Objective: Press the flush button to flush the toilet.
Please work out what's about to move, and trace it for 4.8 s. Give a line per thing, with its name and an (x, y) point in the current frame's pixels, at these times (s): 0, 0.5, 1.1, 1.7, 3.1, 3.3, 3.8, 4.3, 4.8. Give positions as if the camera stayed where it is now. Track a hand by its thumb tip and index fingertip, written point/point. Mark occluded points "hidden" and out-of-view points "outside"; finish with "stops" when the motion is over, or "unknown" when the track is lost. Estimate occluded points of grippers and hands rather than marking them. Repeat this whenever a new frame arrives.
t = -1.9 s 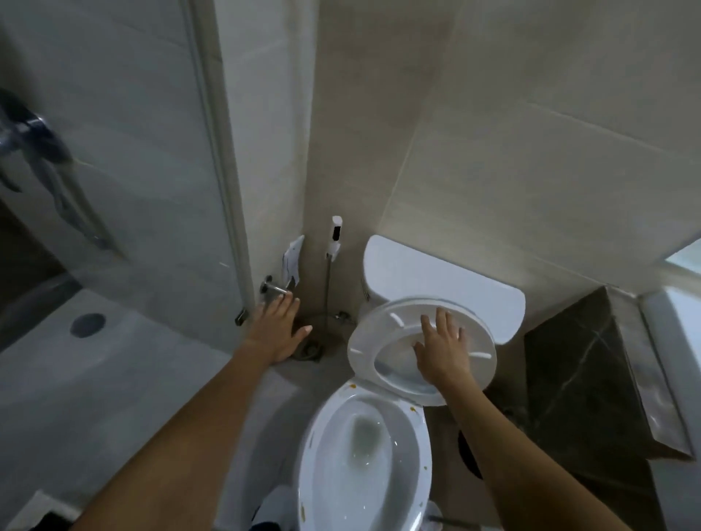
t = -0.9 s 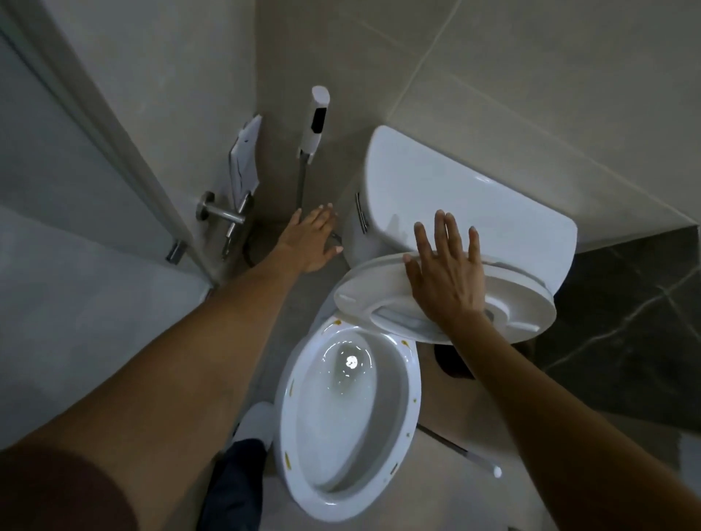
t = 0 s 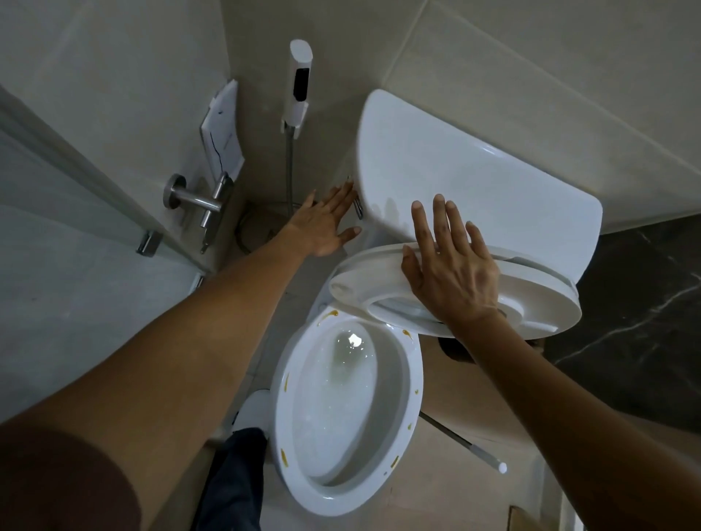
left hand: (359, 227)/(354, 187) (359, 225)/(352, 186) (359, 225)/(352, 186) (360, 229)/(352, 187) (360, 230)/(352, 187) (359, 230)/(352, 187) (360, 230)/(352, 187) (342, 238)/(334, 196) (292, 241)/(281, 189)

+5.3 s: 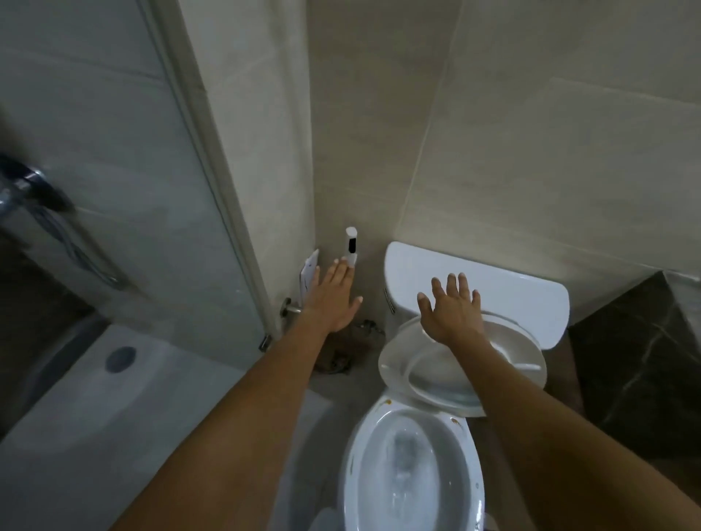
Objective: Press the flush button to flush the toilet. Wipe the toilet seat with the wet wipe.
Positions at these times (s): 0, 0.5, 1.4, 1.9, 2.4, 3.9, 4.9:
left hand: (361, 294)/(349, 261) (356, 359)/(322, 322) outside outside outside outside outside
right hand: (422, 293)/(437, 275) (447, 331)/(449, 298) outside outside outside outside outside

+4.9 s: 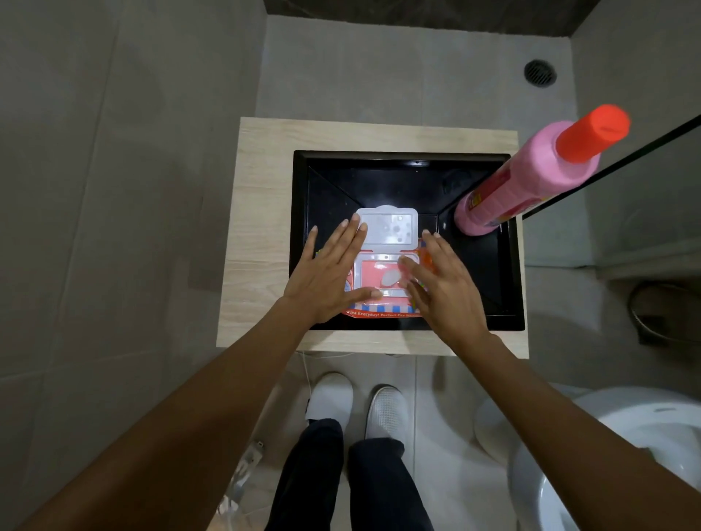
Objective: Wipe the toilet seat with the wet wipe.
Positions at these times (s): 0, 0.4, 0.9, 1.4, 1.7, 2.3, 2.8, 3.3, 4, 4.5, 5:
white wet wipe: (390, 278) (387, 278) (407, 264) (430, 237) (443, 193) (454, 215) (460, 227) (444, 259) (425, 200) (408, 276) (411, 282)
left hand: (380, 289)/(362, 223) (382, 295)/(361, 228) (385, 289)/(363, 222) (386, 288)/(363, 220) (385, 288)/(363, 222) (401, 254)/(376, 193) (402, 267)/(381, 216) (389, 325)/(372, 290) (387, 324)/(377, 276) (358, 305)/(353, 270) (393, 290)/(388, 267)
right hand: (409, 284)/(407, 265) (394, 285)/(397, 280) (430, 261)/(422, 248) (469, 200)/(466, 199) (503, 162)/(498, 152) (492, 213)/(485, 201) (505, 236)/(500, 200) (508, 266)/(497, 254) (473, 214)/(458, 199) (427, 351)/(417, 334) (435, 292)/(439, 286)

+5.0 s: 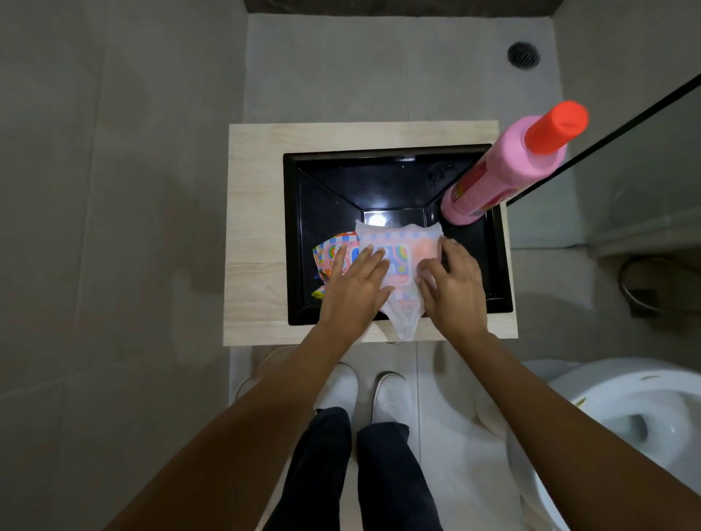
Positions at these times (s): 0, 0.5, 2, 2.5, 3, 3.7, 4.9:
colorful pack of wet wipes: (376, 268) (373, 268) (351, 253) (351, 253) (351, 253) (351, 253) hidden
white wet wipe: (402, 274) (403, 273) (668, 492) (541, 480) (542, 477) (541, 481) (560, 507)
left hand: (386, 283)/(380, 261) (385, 279)/(381, 263) (574, 400)/(587, 358) (552, 471)/(575, 444) (550, 462)/(568, 441) (543, 454)/(565, 439) (555, 469)/(579, 460)
right hand: (425, 281)/(429, 276) (431, 277)/(432, 277) outside/(684, 499) (535, 514)/(541, 489) (523, 485)/(541, 472) (528, 492)/(549, 474) (545, 514)/(566, 505)

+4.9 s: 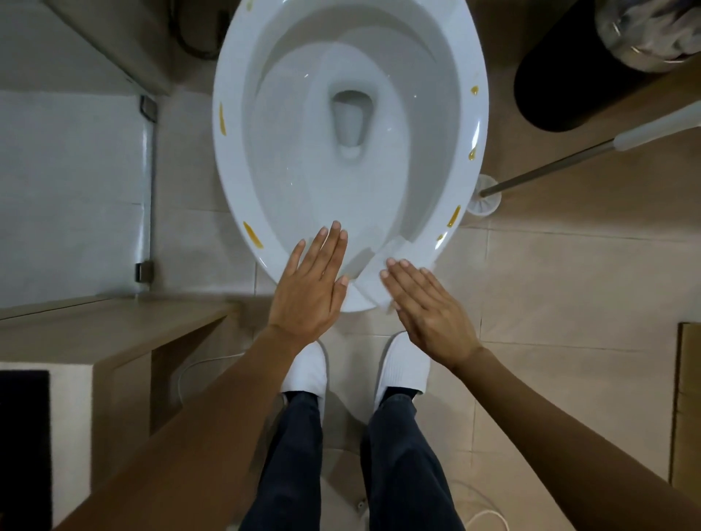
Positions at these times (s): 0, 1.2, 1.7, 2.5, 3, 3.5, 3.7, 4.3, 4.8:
white wet wipe: (392, 274) (401, 254) (423, 247) (455, 202) (461, 189) (463, 174) (463, 166) (464, 170) (468, 93)
left hand: (341, 275)/(338, 233) (340, 274)/(335, 234) (340, 274)/(336, 232) (389, 282)/(403, 246) (416, 271)/(432, 233) stops
right hand: (398, 295)/(390, 264) (400, 285)/(400, 245) (414, 271)/(426, 231) (452, 217)/(458, 180) (461, 208)/(465, 171) (456, 195)/(466, 156) (460, 181)/(466, 144) (460, 187)/(469, 147) (458, 111)/(467, 70)

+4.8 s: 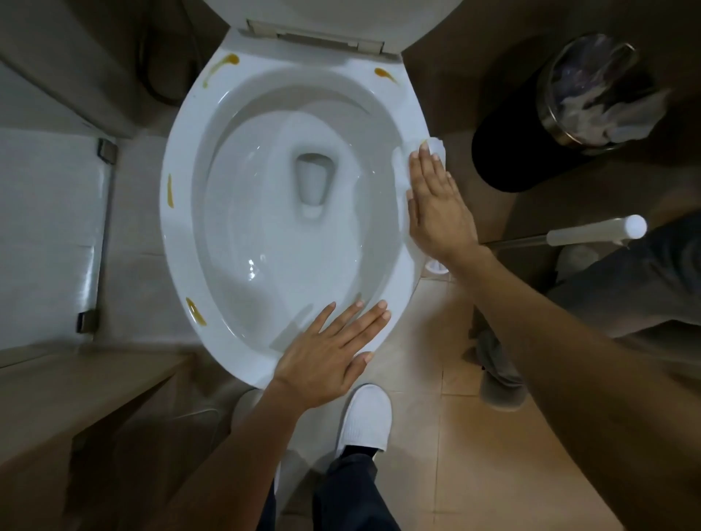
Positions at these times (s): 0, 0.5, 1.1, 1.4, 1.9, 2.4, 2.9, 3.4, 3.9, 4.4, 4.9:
white wet wipe: (417, 175) (419, 185) (421, 191) (414, 158) (403, 108) (390, 108) (383, 98) (397, 115) (393, 105) (365, 98) (368, 100)
right hand: (408, 191)/(416, 153) (412, 197)/(418, 161) (413, 202)/(422, 163) (403, 170)/(410, 129) (405, 112)/(416, 74) (387, 134)/(389, 94) (390, 122)/(380, 80) (398, 130)/(394, 89) (397, 131)/(397, 89) (381, 115)/(358, 69) (379, 115)/(362, 74)

